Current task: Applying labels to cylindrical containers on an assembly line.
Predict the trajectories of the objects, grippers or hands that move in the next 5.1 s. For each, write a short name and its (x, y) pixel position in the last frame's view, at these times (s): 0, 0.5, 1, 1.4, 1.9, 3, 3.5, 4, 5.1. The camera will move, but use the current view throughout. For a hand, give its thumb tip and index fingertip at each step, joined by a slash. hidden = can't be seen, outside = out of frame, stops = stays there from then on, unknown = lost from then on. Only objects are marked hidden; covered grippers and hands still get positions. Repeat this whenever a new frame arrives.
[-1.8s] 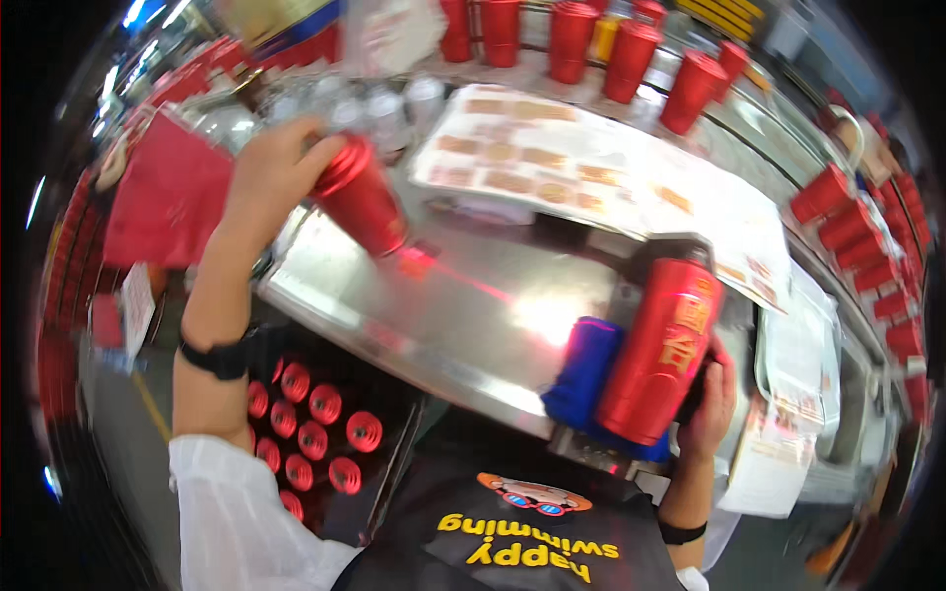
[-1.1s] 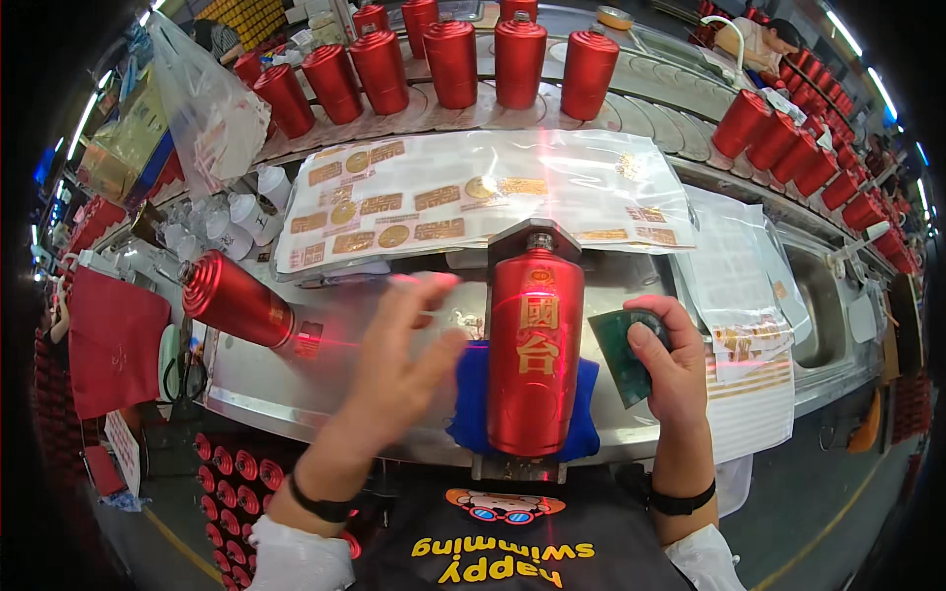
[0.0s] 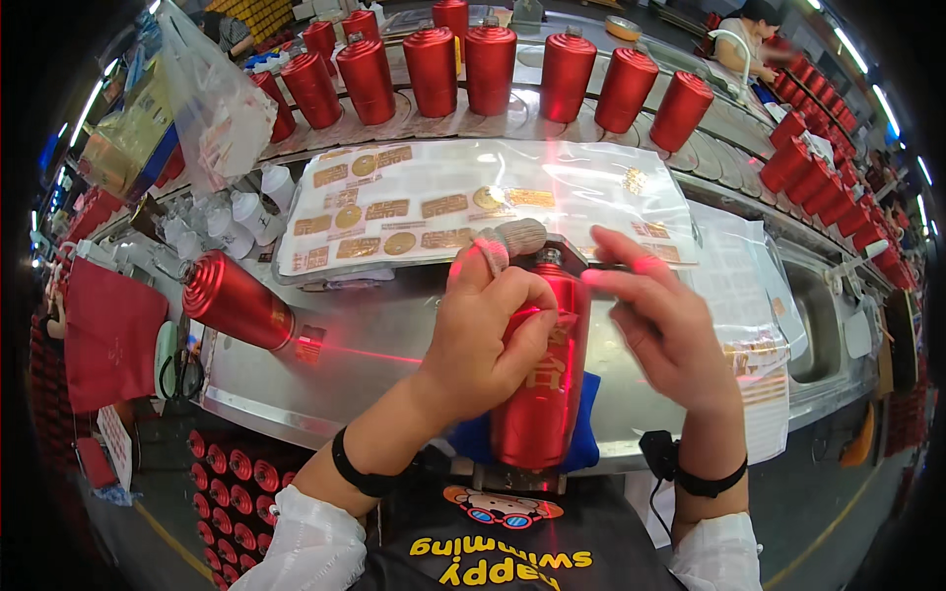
red bottle: (541, 369) (537, 358) (541, 355) (532, 348) (532, 349) (526, 338) (526, 332) (525, 331) (529, 338)
green scraper: (613, 272) (632, 261) (652, 248) (670, 237) (592, 286) (579, 274) (605, 280) (579, 318) hidden
gold Chinese-character decal: (551, 355) (658, 216) (603, 186) (609, 301) (544, 326) (537, 314) (534, 309) (533, 307) (538, 313)
left hand: (542, 320)/(541, 307) (539, 326)/(500, 262) (540, 326)/(510, 268) (501, 299)/(501, 262) (551, 352)/(490, 268) (535, 332)/(489, 266) (524, 323)/(485, 260) (526, 323)/(485, 257) (520, 278)/(501, 242)
right hand: (613, 320)/(593, 279) (662, 174)/(666, 171) (604, 166)/(606, 158) (636, 273)/(654, 260) (555, 290)/(566, 284) (545, 277)/(559, 271) (577, 273)/(576, 247) (556, 322)/(560, 272) (567, 319)/(567, 275)

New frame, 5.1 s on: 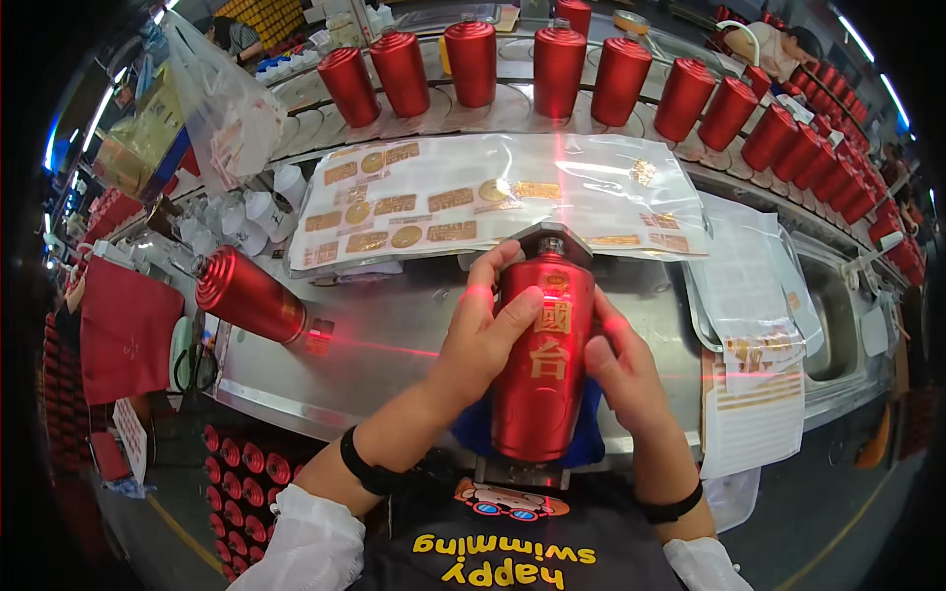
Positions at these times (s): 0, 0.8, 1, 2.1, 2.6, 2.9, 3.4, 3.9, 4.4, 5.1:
green scraper: hidden (603, 308) (614, 300) (616, 294) (619, 294) (618, 315) (627, 334) (631, 308) (635, 280) (628, 263)
right hand: (584, 340)/(588, 288) (566, 310)/(582, 270) (580, 297)/(582, 259) (581, 281)/(587, 272) (588, 279)/(590, 262) (571, 346)/(573, 291) (581, 385)/(590, 320) (582, 397)/(608, 327) (626, 271)/(634, 248) (621, 247)/(628, 228)

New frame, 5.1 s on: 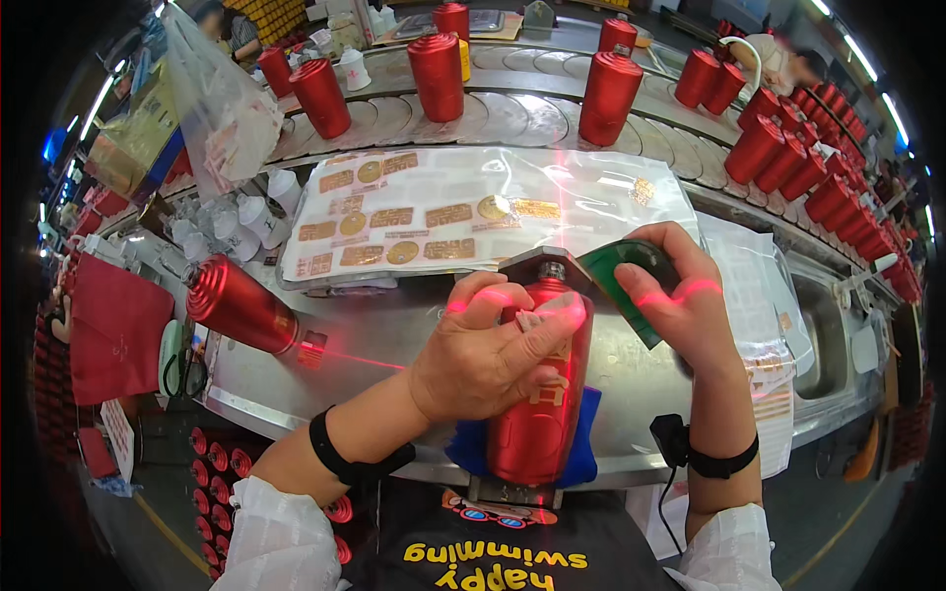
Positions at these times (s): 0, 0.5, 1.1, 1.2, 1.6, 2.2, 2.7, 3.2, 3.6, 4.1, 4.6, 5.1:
red bottle: (540, 381) (540, 375) (539, 365) (536, 361) (527, 353) (535, 346) (545, 351) (541, 360) (538, 366) (541, 373) (543, 379) (544, 382)
green scraper: (625, 285) (593, 243) (603, 284) (550, 331) (577, 432) (606, 358) (611, 370) (607, 363) (613, 364) (611, 382) (605, 401) (623, 402)
gold Chinese-character decal: (551, 365) (552, 353) (549, 330) (545, 343) (525, 323) (525, 319) (534, 328) (532, 330) (526, 334) (528, 341) stops
left hand: (552, 377)/(574, 309) (522, 375)/(507, 305) (548, 436)/(559, 347) (537, 464)/(529, 358) (527, 449)/(491, 347) (526, 437)/(503, 324) (538, 349)/(545, 301) (544, 332)/(540, 293) (541, 340)/(533, 297) (550, 346)/(538, 300) (551, 371)/(545, 302) (546, 456)/(567, 403)
right hand: (620, 269)/(626, 250) (584, 260)/(588, 237) (588, 302)/(596, 276) (573, 358)/(569, 339) (568, 426)/(566, 401) (603, 342)/(603, 334) (608, 353)/(608, 344) (607, 346)/(606, 335) (610, 349)/(609, 337) (610, 365)/(608, 353) (601, 386)/(600, 374) (622, 387)/(622, 373)

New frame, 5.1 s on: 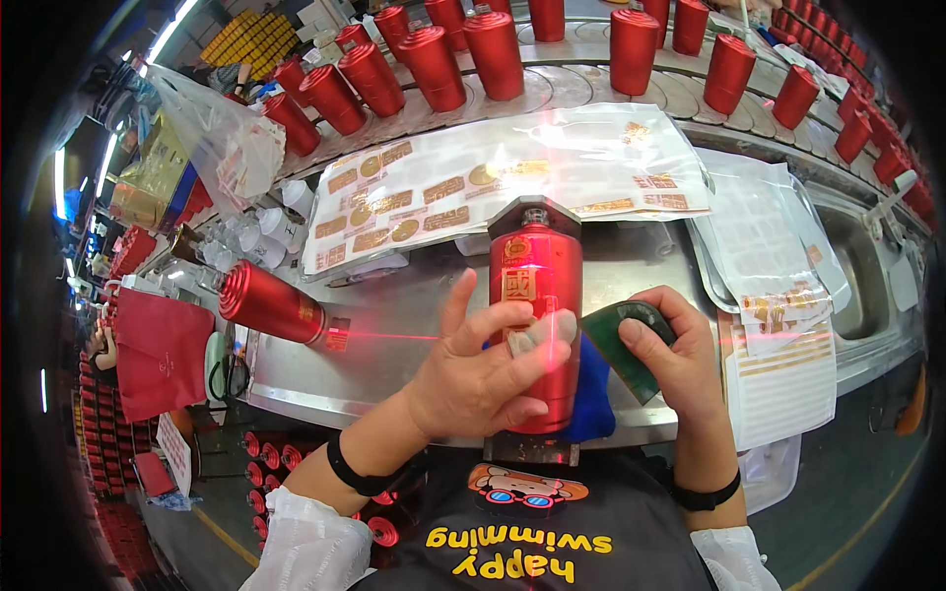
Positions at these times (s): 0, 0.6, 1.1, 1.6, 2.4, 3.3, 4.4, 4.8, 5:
green scraper: (627, 344) (565, 369) (562, 268) (585, 283) (601, 268) hidden hidden hidden hidden
gold medallion strip decal: (485, 174) (485, 174) (485, 174) (485, 174) (485, 174) (490, 177) (539, 140) (499, 144) (428, 197)
left hand: (548, 406)/(561, 347) (533, 429)/(497, 349) (536, 446)/(536, 360) (540, 421)/(560, 357) (545, 431)/(488, 319) (544, 436)/(495, 321) (543, 428)/(495, 317) (509, 404)/(484, 305) (464, 221)/(444, 149)
right hand: (622, 327)/(623, 314) (560, 366)/(554, 344) (555, 257)/(563, 238) (574, 276)/(583, 255) (588, 262)/(600, 243) (583, 155)/(544, 158) (583, 113)/(590, 108) (570, 111)/(582, 103) (558, 131)/(568, 124)

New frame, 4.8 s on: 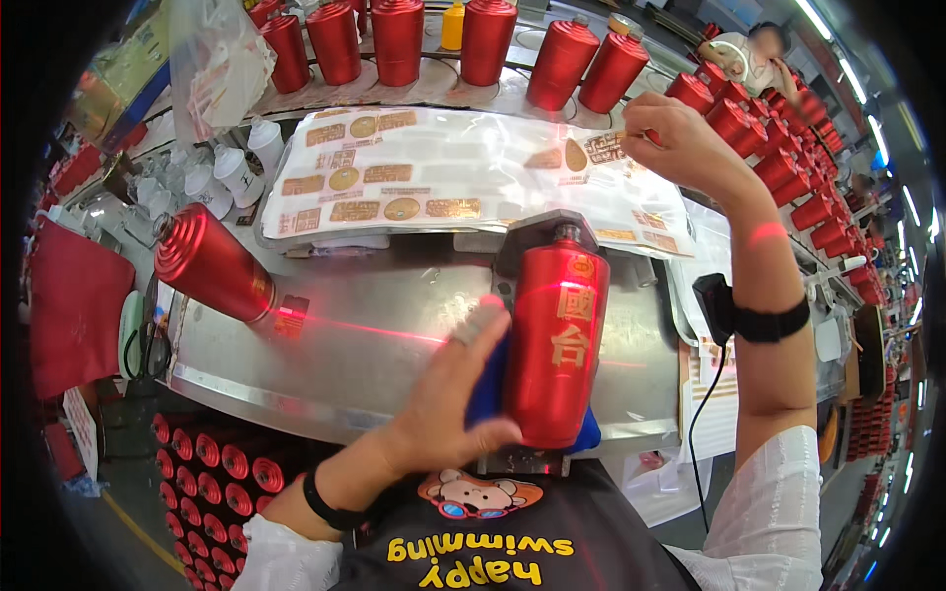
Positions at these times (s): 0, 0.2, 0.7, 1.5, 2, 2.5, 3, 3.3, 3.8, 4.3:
green scraper: hidden hidden (673, 386) (644, 389) (638, 382) (633, 380) (629, 379) (629, 379) (633, 381) (620, 407)
gold medallion strip decal: (576, 154) (580, 193) (568, 400) (554, 393) stops
left hand: (524, 433)/(501, 320) (538, 231)/(536, 139) (523, 399)/(514, 398) (504, 381)/(499, 395) (504, 380)/(499, 397) (504, 379)/(496, 396) (501, 381)/(496, 397) (501, 383)/(493, 398) (504, 382)/(493, 391) (516, 414)/(496, 328)
right hand: (628, 140)/(640, 137) (669, 177)/(682, 175) (648, 406)/(654, 406) (622, 393)/(624, 397) (616, 390)/(619, 395) (610, 387)/(613, 392) (607, 387)/(609, 389) (606, 388)/(610, 389) (611, 380)/(613, 372) (598, 435)/(578, 414)

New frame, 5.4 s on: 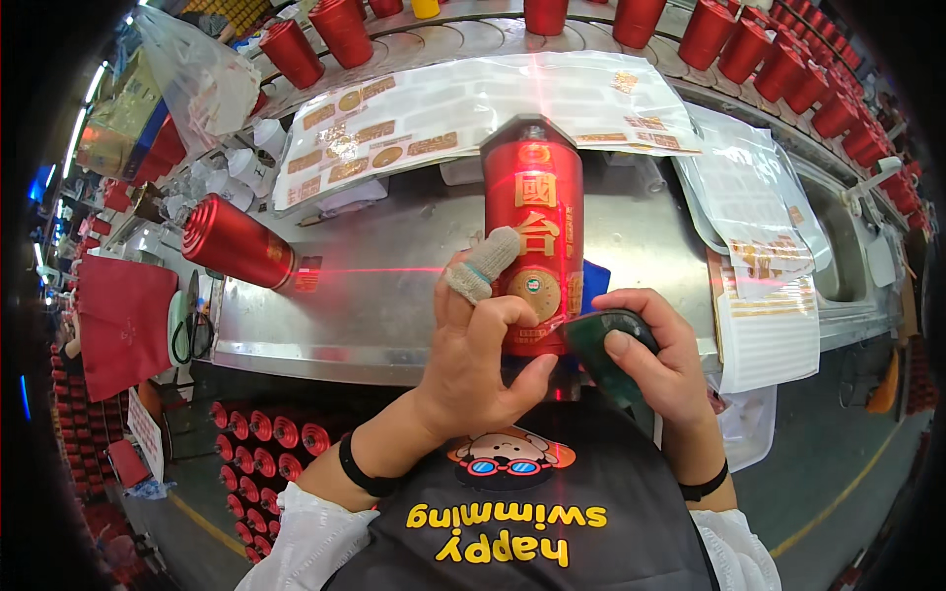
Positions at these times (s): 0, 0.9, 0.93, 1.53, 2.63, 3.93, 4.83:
red bottle: (534, 244) (533, 244) (533, 244) (522, 243) (521, 247) (523, 220) (518, 247)
green scraper: (610, 352) (608, 344) (608, 344) (584, 349) (598, 347) (573, 296) (586, 287)
gold Chinese-character decal: (535, 207) (534, 207) (533, 207) (517, 216) (524, 211) (515, 200) (521, 209)
left hand: (542, 353)/(529, 313) (530, 321)/(526, 313) (530, 320)/(525, 312) (509, 314)/(507, 307) (510, 326)/(516, 293) (528, 329)/(517, 312) (478, 315)/(476, 286)
right hand: (608, 338)/(598, 307) (609, 330)/(596, 299) (609, 330)/(596, 299) (588, 333)/(575, 302) (600, 325)/(590, 297) (545, 333)/(540, 302) (560, 327)/(540, 290)

